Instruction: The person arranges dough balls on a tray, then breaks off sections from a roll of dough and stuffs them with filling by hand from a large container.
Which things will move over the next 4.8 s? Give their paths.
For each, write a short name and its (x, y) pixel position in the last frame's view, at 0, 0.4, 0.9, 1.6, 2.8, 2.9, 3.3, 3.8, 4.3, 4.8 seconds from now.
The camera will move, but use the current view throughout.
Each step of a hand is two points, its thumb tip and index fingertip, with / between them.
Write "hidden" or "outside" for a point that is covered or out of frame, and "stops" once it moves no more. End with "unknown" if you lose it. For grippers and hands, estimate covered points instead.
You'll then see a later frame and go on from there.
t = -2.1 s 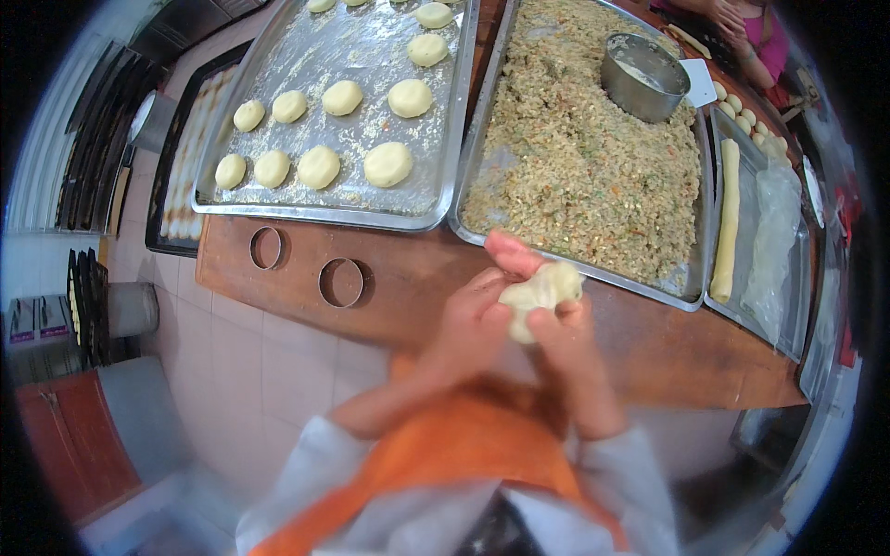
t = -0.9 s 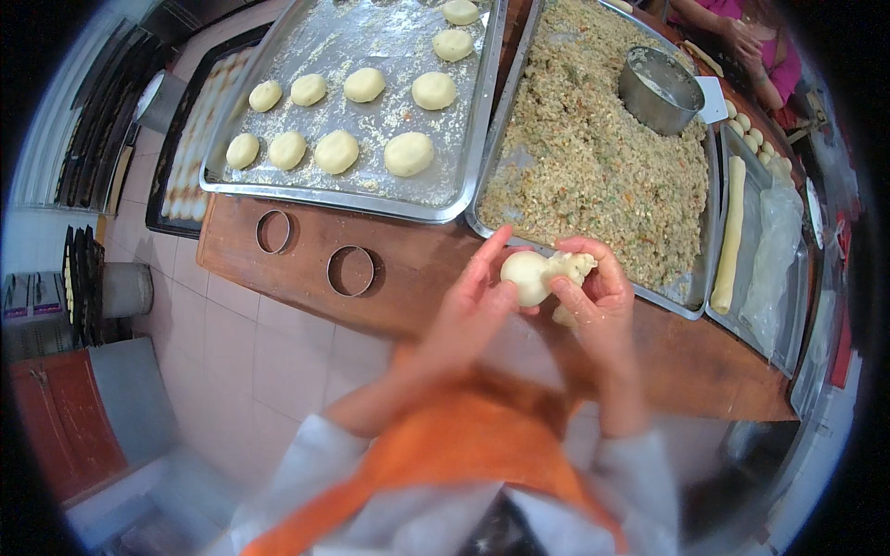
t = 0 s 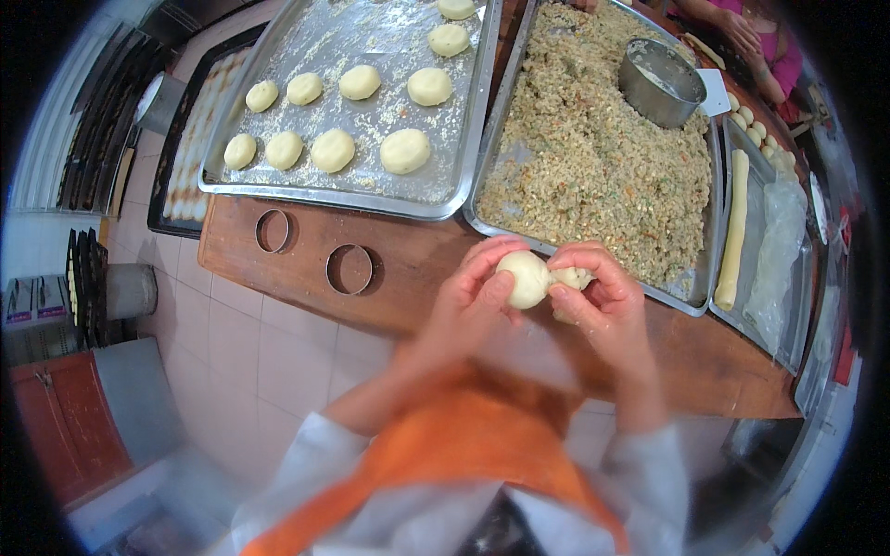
round filled dough ball: (521, 279) (518, 286) (504, 275) (455, 272) (382, 39) stops
lump of dough: (563, 310) (563, 310) (563, 310) (563, 310) hidden hidden hidden (541, 308) (529, 308) (492, 283)
small dough scrap: hidden hidden (638, 360) (599, 302) (571, 304) (573, 304) (578, 299) (565, 297) hidden hidden
left hand: (500, 271)/(512, 244) (505, 264)/(517, 261) (513, 295)/(504, 247) (456, 314)/(458, 264) (370, 34)/(353, 29) (371, 27)/(358, 22) (543, 285)/(557, 278) (529, 302)/(537, 293) (512, 307)/(517, 291) (406, 268)/(409, 241)
right hand: (553, 295)/(553, 268) (557, 311)/(554, 292) (584, 317)/(603, 318) (583, 305)/(596, 294) (570, 299)/(582, 288) (574, 303)/(587, 286) (589, 302)/(595, 279) (570, 310)/(565, 288) (562, 321)/(559, 285) (738, 172)/(753, 174)

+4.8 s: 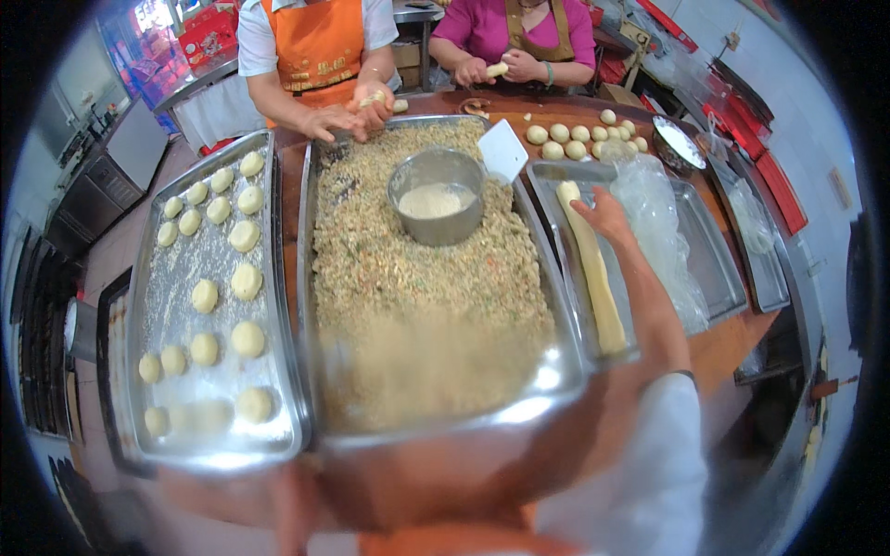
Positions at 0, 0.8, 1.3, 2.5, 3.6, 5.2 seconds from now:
long roll of dough: (594, 267) (680, 295) (662, 456) (490, 462) (497, 457) (513, 460)
lump of dough: (366, 472) (306, 460) stops
left hand: (309, 479)/(301, 458) (381, 503)/(378, 489) (493, 483)/(482, 445) (391, 483)/(388, 465) (441, 491)/(427, 453) (586, 466)/(587, 425)
right hand: (570, 204)/(589, 188) (734, 206)/(746, 160) (839, 360)/(847, 289) (424, 485)/(409, 460) (456, 492)/(452, 459) (697, 383)/(676, 404)

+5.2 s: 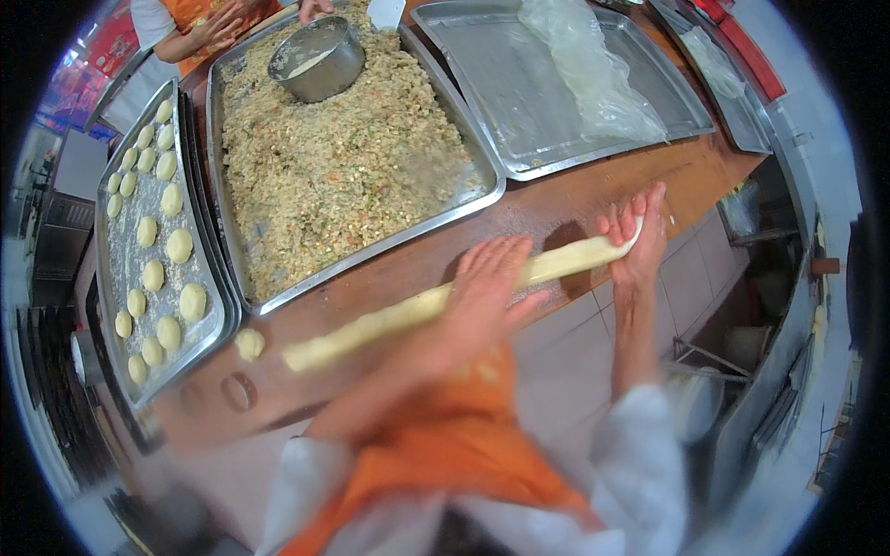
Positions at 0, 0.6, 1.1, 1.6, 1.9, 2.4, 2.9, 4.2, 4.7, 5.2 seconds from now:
long roll of dough: (452, 296) (458, 307) (460, 282) (478, 311) (469, 288) (456, 293) (444, 297) (470, 287) (465, 296) (465, 296)
lump of dough: (250, 343) (250, 343) (250, 343) (250, 343) (250, 343) (265, 335) (295, 373) hidden hidden hidden
left hand: (541, 295)/(528, 241) (505, 323)/(495, 266) (496, 280)/(474, 221) (412, 356)/(392, 319) (345, 358)/(321, 344) (264, 337)/(255, 333) (308, 373)/(299, 356) (312, 335)/(305, 332) (329, 370)/(298, 326) (329, 359)/(301, 317)
right hand: (663, 186)/(641, 212) (569, 221)/(566, 198) (602, 181)/(605, 159) (610, 224)/(607, 206) (643, 188)/(639, 186) (368, 351)/(348, 321) (336, 353)/(317, 332) (338, 363)/(328, 354) (317, 251)/(300, 198) (286, 259)/(269, 232)

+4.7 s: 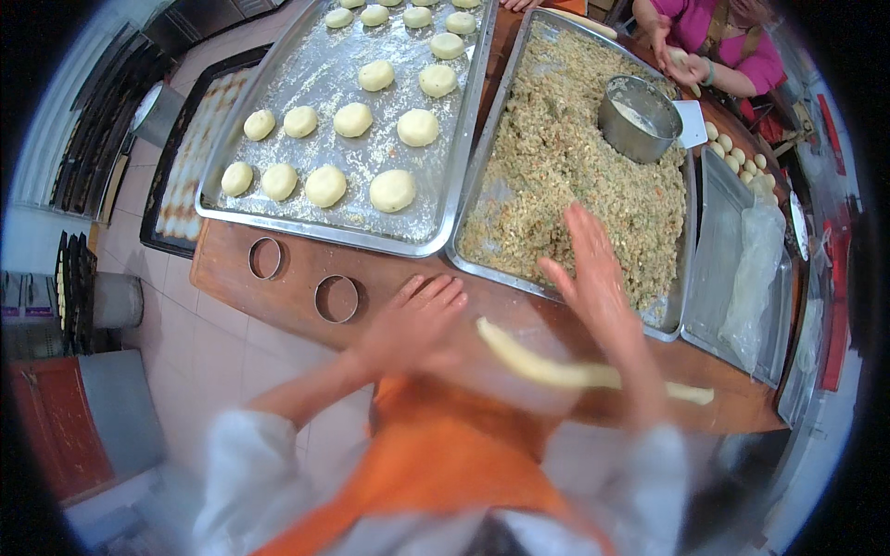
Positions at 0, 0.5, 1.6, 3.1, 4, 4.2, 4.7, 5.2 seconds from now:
lump of dough: hidden hidden (428, 334) (519, 257) (569, 234) (567, 231) (564, 219) (567, 230)
left hand: (455, 351)/(460, 295) (463, 343)/(468, 290) (422, 339)/(424, 317) (509, 226)/(540, 223) (574, 208)/(579, 194) (563, 182)/(571, 177) (547, 169)/(566, 183) (549, 194)/(564, 197)
right hand: (547, 264)/(571, 216) (498, 236)/(502, 200) (516, 183)/(524, 200) (590, 190)/(581, 217) (580, 246)/(584, 224) (570, 252)/(578, 225) (569, 246)/(581, 219) (569, 252)/(578, 235)

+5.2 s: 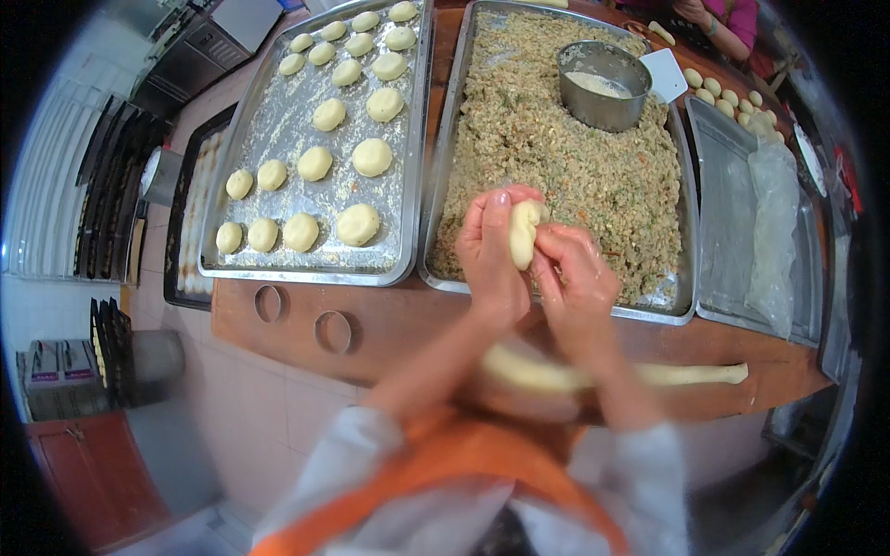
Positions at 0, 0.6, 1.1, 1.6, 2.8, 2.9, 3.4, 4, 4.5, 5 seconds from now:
lump of dough: (524, 232) (540, 231) (541, 232) (544, 161) (531, 304) (529, 308) (515, 330) stops
left hand: (496, 198)/(517, 197) (509, 195)/(538, 191) (512, 200)/(540, 196) (517, 138)/(541, 140) (544, 307)/(556, 266) (542, 322)/(558, 276) (480, 286)/(528, 293) (489, 330)/(527, 297) (501, 336)/(531, 303) (513, 350)/(533, 310)
right hand: (536, 254)/(540, 234) (544, 219)/(551, 188) (530, 235)/(535, 194) (683, 168)/(624, 131) (519, 320)/(513, 256) (515, 319)/(495, 275) (478, 336)/(489, 291) (497, 329)/(508, 302) (503, 325)/(511, 280) (514, 327)/(488, 289)

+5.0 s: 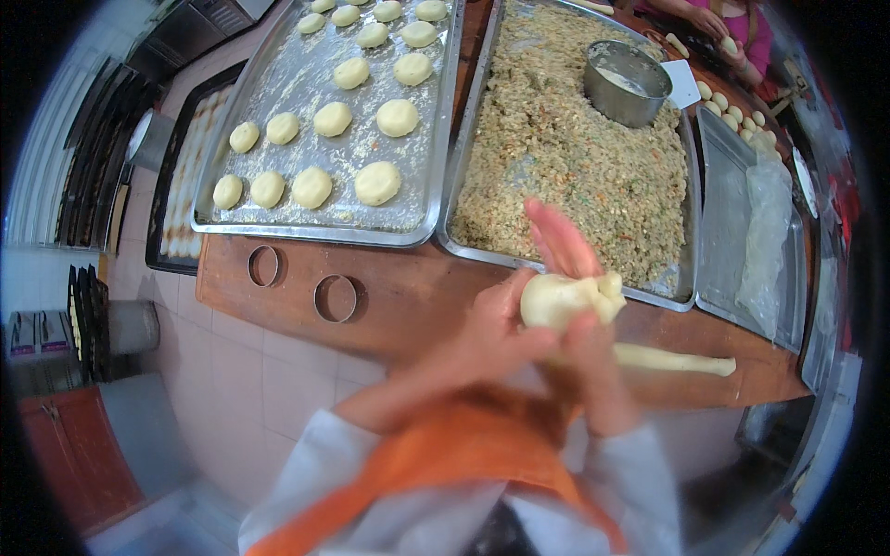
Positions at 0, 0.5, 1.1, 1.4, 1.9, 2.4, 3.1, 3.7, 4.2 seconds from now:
lump of dough: (558, 300) (557, 302) (562, 324) (556, 326) (549, 321) (533, 316) (511, 299) (499, 289) (493, 292)
left hand: (551, 316)/(562, 281) (539, 317)/(557, 284) (556, 330)/(558, 284) (553, 339)/(551, 277) (545, 349)/(539, 283) (537, 347)/(528, 284) (489, 285)/(511, 265) (481, 275)/(506, 256) (480, 281)/(495, 254)
right hand: (564, 288)/(537, 249) (564, 285)/(522, 260) (602, 293)/(541, 304) (583, 315)/(525, 300) (574, 297)/(530, 281) (563, 281)/(515, 276) (517, 300)/(507, 263) (534, 296)/(530, 278) (524, 294)/(522, 269)

